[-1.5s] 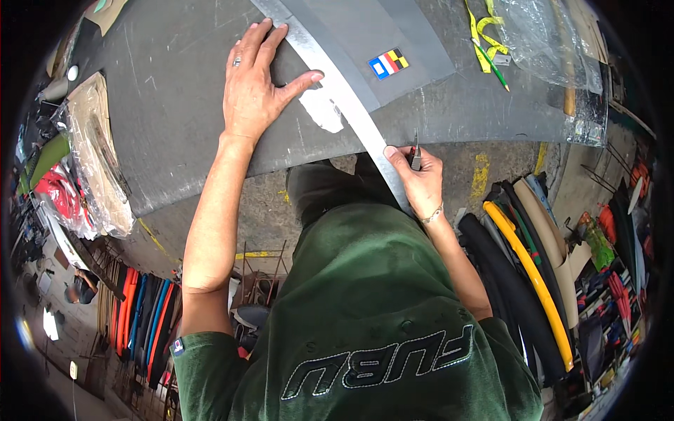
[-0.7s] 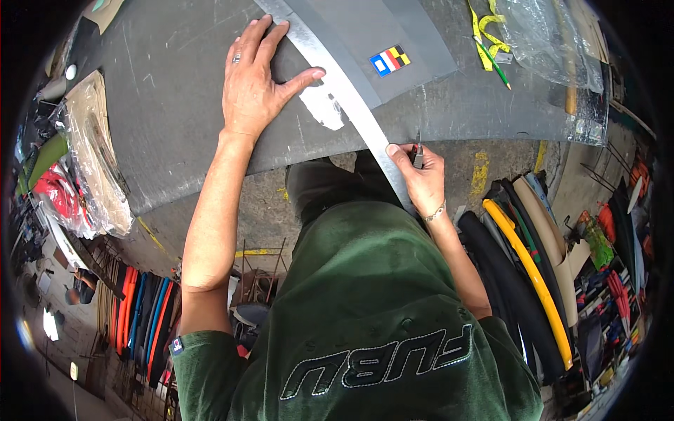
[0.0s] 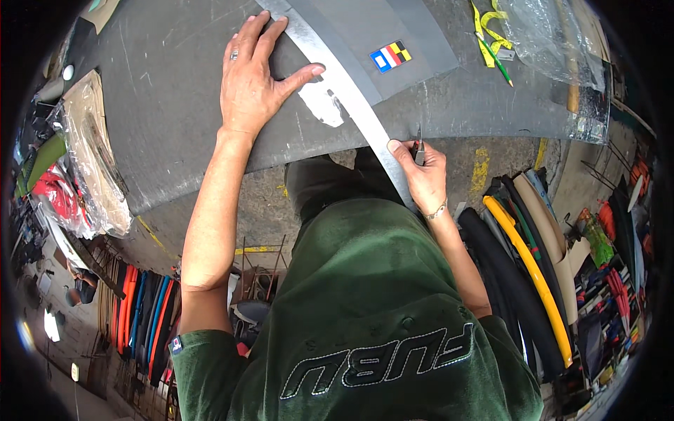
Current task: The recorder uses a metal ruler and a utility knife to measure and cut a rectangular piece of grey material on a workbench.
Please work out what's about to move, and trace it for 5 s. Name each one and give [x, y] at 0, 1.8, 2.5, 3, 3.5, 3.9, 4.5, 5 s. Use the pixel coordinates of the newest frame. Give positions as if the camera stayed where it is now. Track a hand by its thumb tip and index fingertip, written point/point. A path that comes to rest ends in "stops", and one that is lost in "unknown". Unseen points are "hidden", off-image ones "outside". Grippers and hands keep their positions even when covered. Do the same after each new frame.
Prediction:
long metal ruler: [339, 80] [333, 71] [335, 73] [336, 75] [337, 74] [334, 73] [334, 63] [339, 63]
utility knife: [419, 152] [420, 155] [420, 153] [421, 153] [422, 153] [426, 111] [325, 29] [325, 28]
left hand: [326, 73]/[288, 23] [326, 74]/[290, 21] [326, 73]/[291, 22] [324, 72]/[288, 20] [326, 73]/[289, 21] [337, 71]/[289, 17] [328, 70]/[295, 16] [338, 71]/[301, 16]
right hand: [395, 144]/[397, 151] [396, 146]/[399, 153] [397, 146]/[400, 151] [395, 146]/[398, 151] [396, 146]/[401, 154] [427, 120]/[433, 87] [350, 48]/[325, 11] [350, 49]/[327, 13]

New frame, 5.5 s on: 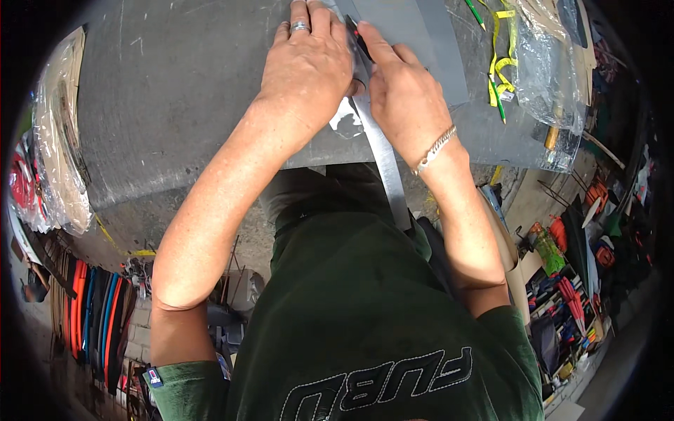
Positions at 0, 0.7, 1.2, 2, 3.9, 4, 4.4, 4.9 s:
long metal ruler: [360, 74] [363, 95] [366, 95] [362, 97] [365, 97] [365, 98] [357, 91] [354, 81]
utility knife: [360, 42] [389, 120] [474, 181] hidden hidden hidden [473, 79] [462, 187]
left hand: [366, 71]/[346, 7] [361, 77]/[338, 15] [348, 80]/[324, 14] [347, 78]/[326, 10] [355, 76]/[327, 29] [360, 81]/[333, 23] [348, 74]/[332, 6] [345, 63]/[322, 1]
right hand: [384, 74]/[369, 28] [411, 152]/[400, 103] [479, 198]/[488, 182] outside outside outside [505, 37]/[483, 23] [446, 208]/[450, 181]

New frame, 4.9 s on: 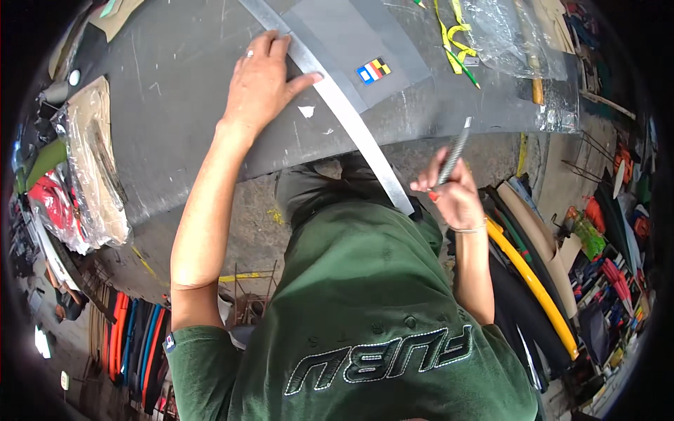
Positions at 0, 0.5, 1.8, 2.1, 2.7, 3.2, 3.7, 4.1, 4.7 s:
long metal ruler: [327, 89] [363, 67] [301, 108] [301, 109] [303, 109] [304, 108] [305, 113] [303, 107] [300, 105]
utility knife: [451, 160] [428, 159] [344, 165] [346, 164] [348, 165] [349, 163] [350, 164] [350, 167] hidden
left hand: [316, 76]/[283, 33] [290, 90]/[268, 62] unknown
right hand: [439, 184]/[439, 158] [415, 156]/[428, 145] [325, 159]/[329, 165] [325, 158]/[329, 162] [324, 159]/[328, 169] [323, 159]/[329, 170] stops

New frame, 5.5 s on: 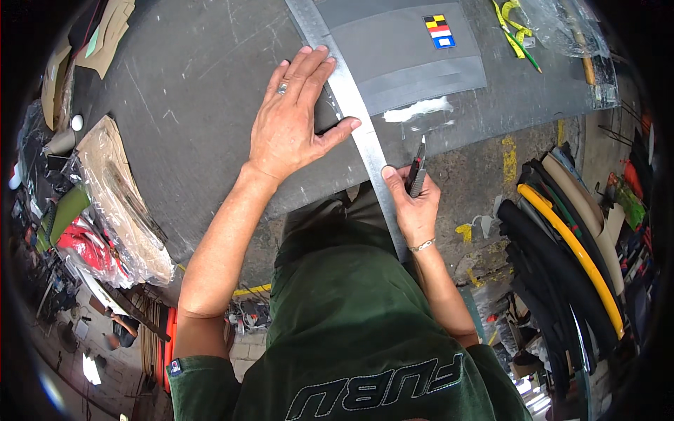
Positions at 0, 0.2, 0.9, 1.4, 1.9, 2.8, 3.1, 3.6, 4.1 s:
utility knife: hidden hidden [416, 169] [416, 170] [416, 170] [417, 169] [418, 168] [452, 174] [387, 131]
left hand: [362, 123]/[336, 62] [362, 122]/[336, 62] [357, 120]/[336, 59] [359, 121]/[338, 59] [361, 122]/[336, 62] [358, 120]/[336, 59] [359, 120]/[337, 59] [362, 119]/[337, 61] [367, 114]/[350, 57]

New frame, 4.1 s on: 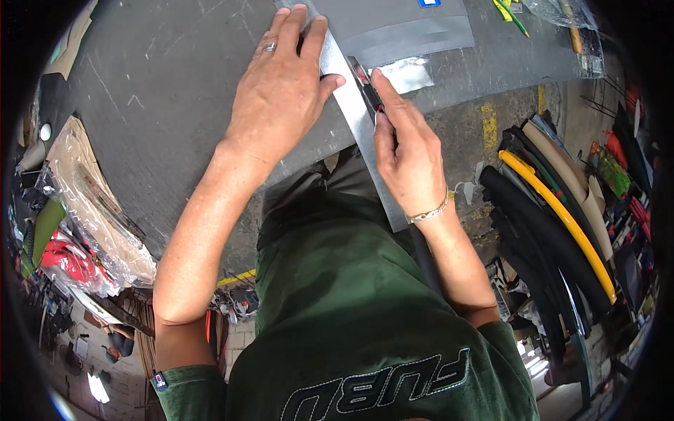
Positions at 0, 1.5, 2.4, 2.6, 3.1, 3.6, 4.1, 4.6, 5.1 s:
utility knife: [370, 93] [367, 92] [484, 49] [535, 17] [432, 14] [348, 34] [344, 40] stops
left hand: [346, 77]/[326, 18] [339, 80]/[319, 23] [334, 77]/[317, 19] [332, 77]/[310, 17] [338, 77]/[319, 18] [337, 76]/[317, 18] [339, 75]/[316, 13] stops
right hand: [385, 122]/[381, 75] [391, 123]/[374, 69] [493, 66]/[504, 32] [538, 24]/[535, 5] outside outside outside outside outside

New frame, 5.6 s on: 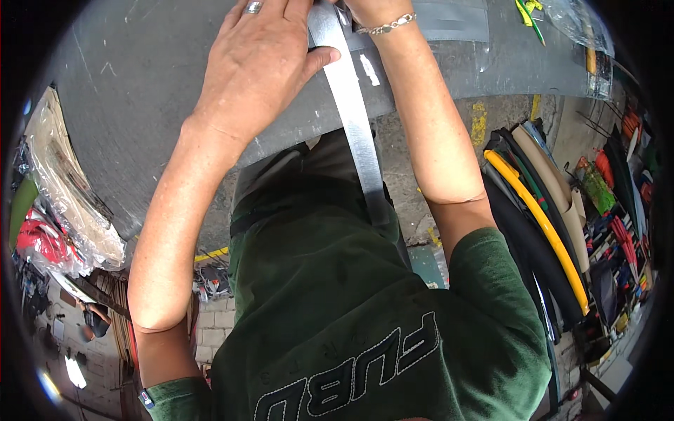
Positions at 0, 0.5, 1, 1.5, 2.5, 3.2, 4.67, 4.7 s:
long metal ruler: [339, 67] [342, 70] [326, 76] [302, 43] [551, 83] [422, 43] outside outside
utility knife: [344, 15] [454, 41] [543, 93] [377, 145] [473, 220] [420, 164] [390, 136] [390, 127]
grey sheet with colourful flag patch: [440, 13] [440, 13] [440, 13] outside [368, 0] [433, 74] [436, 52] [436, 52]
left hand: [329, 52]/outside [333, 49]/outside [323, 61]/outside outside outside [362, 81]/[374, 38] [364, 36]/outside [364, 36]/outside

